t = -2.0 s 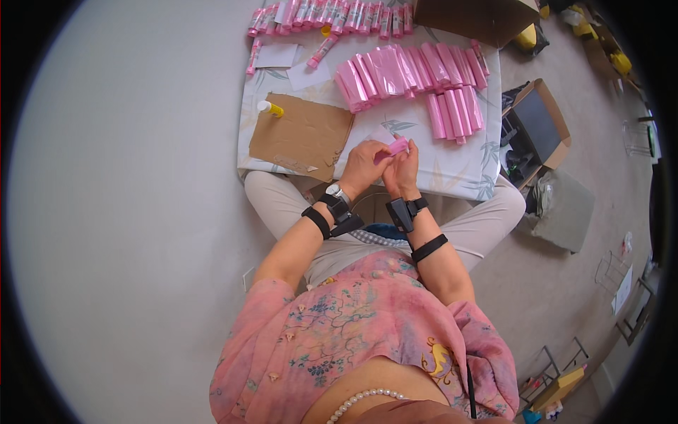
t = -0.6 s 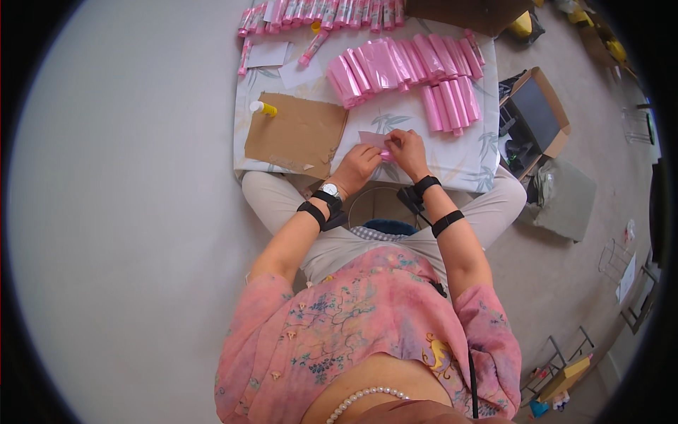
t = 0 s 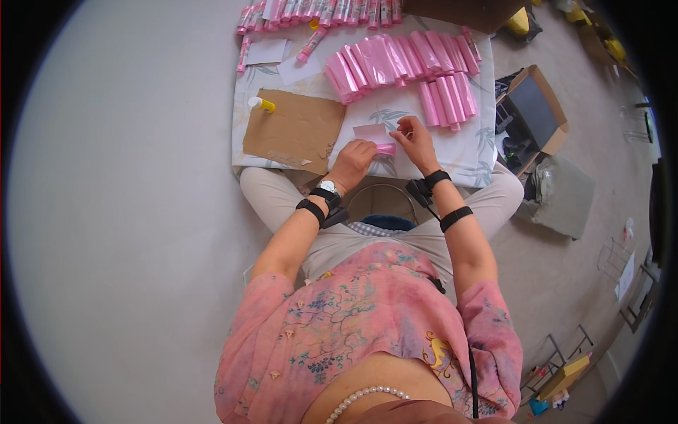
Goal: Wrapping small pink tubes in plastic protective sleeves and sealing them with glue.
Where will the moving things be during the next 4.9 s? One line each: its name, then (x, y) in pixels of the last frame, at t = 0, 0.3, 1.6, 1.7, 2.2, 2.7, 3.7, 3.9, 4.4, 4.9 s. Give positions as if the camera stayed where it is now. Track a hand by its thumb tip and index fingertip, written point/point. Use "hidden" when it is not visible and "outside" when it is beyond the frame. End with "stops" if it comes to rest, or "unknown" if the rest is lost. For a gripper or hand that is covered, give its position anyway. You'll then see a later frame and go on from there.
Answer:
left hand: (372, 158)/(376, 151) (372, 157)/(375, 151) (365, 151)/(360, 147) (364, 150)/(360, 146) (364, 148)/(360, 146) (366, 147)/(360, 146) (364, 146)/(360, 140) (368, 154)/(373, 148) (364, 159)/(372, 144) (361, 157)/(373, 144)
right hand: (393, 138)/(398, 126) (388, 159)/(383, 145) (388, 145)/(385, 139) (387, 145)/(385, 138) (385, 143)/(385, 138) (384, 142)/(386, 136) (386, 141)/(387, 135) (384, 142)/(386, 135) (390, 148)/(384, 138) (390, 146)/(382, 136)

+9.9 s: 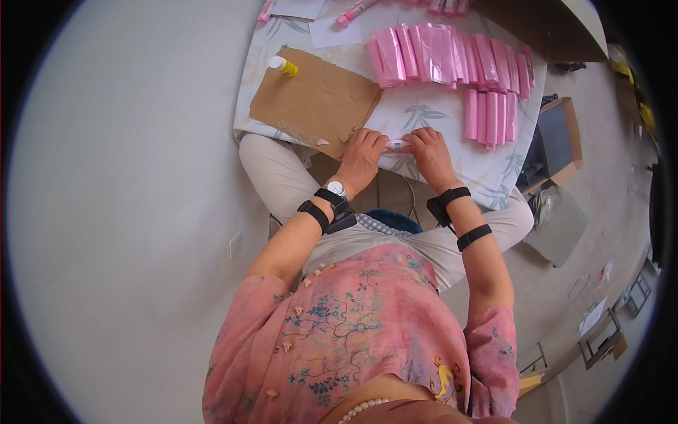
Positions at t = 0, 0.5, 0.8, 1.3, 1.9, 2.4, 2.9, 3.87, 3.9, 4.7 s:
pink plastic roll: (395, 144) (395, 144) (393, 143) (396, 144) (399, 145) (398, 135) (457, 117) (550, 200) (549, 198) (546, 190)
printed paper label: (395, 142) (395, 141) (393, 140) (398, 139) (401, 142) (400, 132) (456, 106) (557, 188) (556, 187) (553, 181)
left hand: (384, 151)/(387, 140) (384, 148)/(383, 141) (382, 146)/(379, 138) (389, 156)/(397, 143) (389, 157)/(397, 146) (392, 144)/(399, 131) (440, 136)/(461, 120) (526, 226)/(572, 226) (528, 225)/(572, 225) (524, 210)/(576, 214)
right hand: (407, 149)/(406, 139) (408, 145)/(410, 138) (409, 142)/(411, 138) (407, 143)/(410, 139) (410, 165)/(413, 159) (397, 141)/(394, 135) (450, 127)/(454, 106) (530, 207)/(547, 176) (530, 204)/(547, 174) (524, 193)/(542, 166)

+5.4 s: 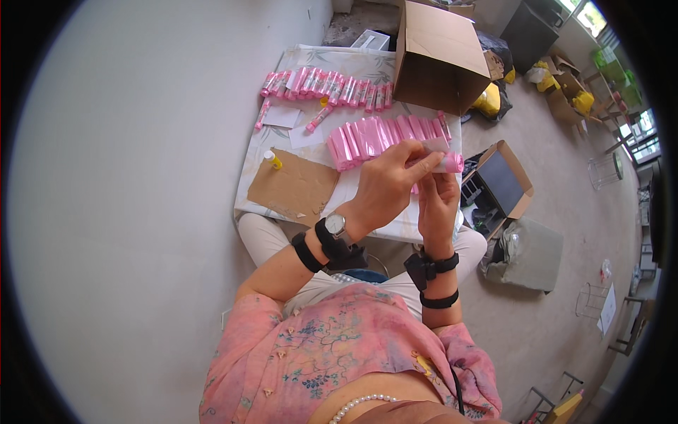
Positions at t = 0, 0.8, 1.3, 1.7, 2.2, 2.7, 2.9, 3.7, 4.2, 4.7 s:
pink plastic roll: (427, 162) (424, 163) (423, 160) (423, 157) (425, 154) (429, 153) (430, 152) (434, 151) (439, 155) (442, 160)
printed paper label: (432, 155) (429, 158) (428, 154) (429, 150) (430, 149) (435, 149) (437, 149) (439, 149) (444, 154) (448, 158)
left hand: (414, 172)/(439, 154) (416, 172)/(438, 155) (412, 166)/(435, 149) (415, 162)/(439, 144) (415, 159)/(440, 142) (419, 156)/(429, 144) (420, 155)/(429, 146) (424, 152)/(426, 135) (430, 159)/(435, 147) (432, 164)/(442, 152)
right hand: (426, 172)/(428, 153) (420, 173)/(421, 156) (419, 168)/(422, 150) (422, 164)/(427, 146) (423, 161)/(428, 143) (427, 157)/(430, 141) (428, 157)/(431, 140) (436, 155)/(431, 143) (448, 163)/(438, 147) (469, 166)/(445, 152)

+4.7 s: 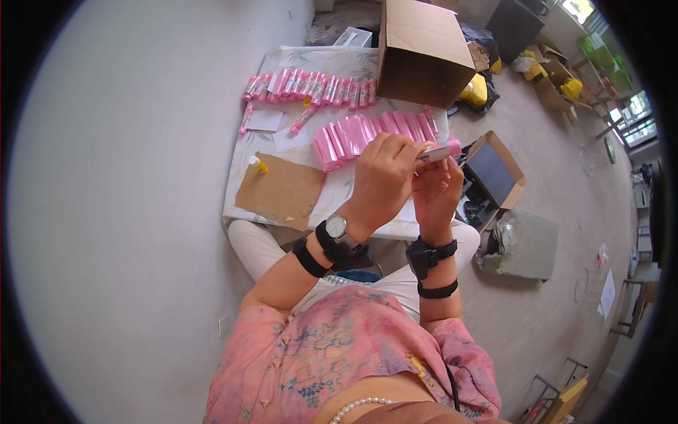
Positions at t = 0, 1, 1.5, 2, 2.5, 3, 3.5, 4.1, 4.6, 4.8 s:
pink plastic roll: (426, 156) (429, 164) (427, 164) (421, 166) (417, 168) (419, 168) (420, 170) (418, 173) (419, 172) (417, 168)
printed paper label: (432, 154) (435, 163) (433, 163) (426, 165) (422, 168) (423, 166) (421, 169) (418, 172) (421, 171) (419, 166)
left hand: (416, 161)/(425, 148) (413, 179)/(429, 164) (414, 174)/(425, 161) (412, 173)/(413, 156) (415, 177)/(403, 161) (412, 172)/(404, 160) (407, 169)/(403, 157) (404, 171)/(403, 163) (407, 174)/(404, 167) (402, 168)/(399, 162)
right hand: (455, 160)/(429, 148) (471, 174)/(425, 153) (465, 175)/(422, 151) (453, 177)/(423, 155) (450, 178)/(418, 158) (431, 166)/(426, 152) (438, 168)/(420, 151) (442, 168)/(424, 154) (437, 167)/(433, 156) (434, 169)/(430, 148)

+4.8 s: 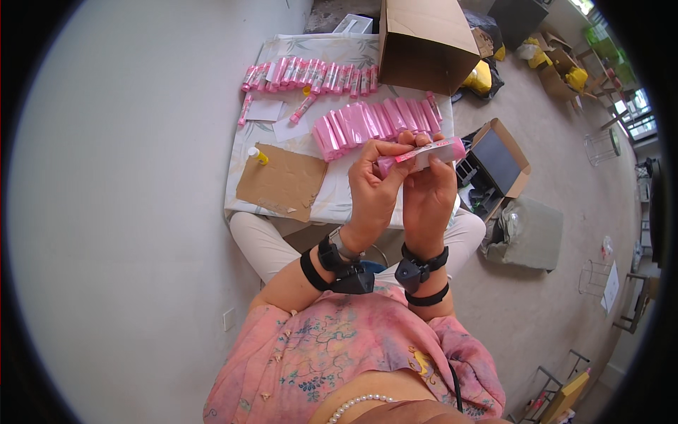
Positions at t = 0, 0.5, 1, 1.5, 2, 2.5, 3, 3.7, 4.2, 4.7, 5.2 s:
pink plastic roll: (422, 158) (419, 155) (418, 152) (420, 152) (418, 148) (412, 148) (408, 146) (406, 146) (403, 153) (397, 154) (400, 158)
printed paper label: (424, 156) (423, 153) (421, 150) (423, 152) (422, 148) (418, 146) (413, 145) (411, 146) (408, 152) (400, 154) (402, 158)
left hand: (406, 158)/(402, 151) (406, 160)/(402, 150) (400, 158)/(401, 148) (400, 163)/(405, 152) (394, 160)/(405, 149) (399, 171)/(401, 145) (399, 168)/(394, 144) (396, 157)/(388, 143) (390, 166)/(386, 149) (379, 161)/(375, 148) (381, 165)/(377, 154)
right hand: (440, 159)/(435, 137) (436, 151)/(437, 124) (433, 148)/(432, 119) (431, 160)/(436, 119) (463, 151)/(437, 115) (469, 140)/(431, 118) (460, 138)/(425, 117) (429, 152)/(427, 107) (427, 157)/(424, 108) stops

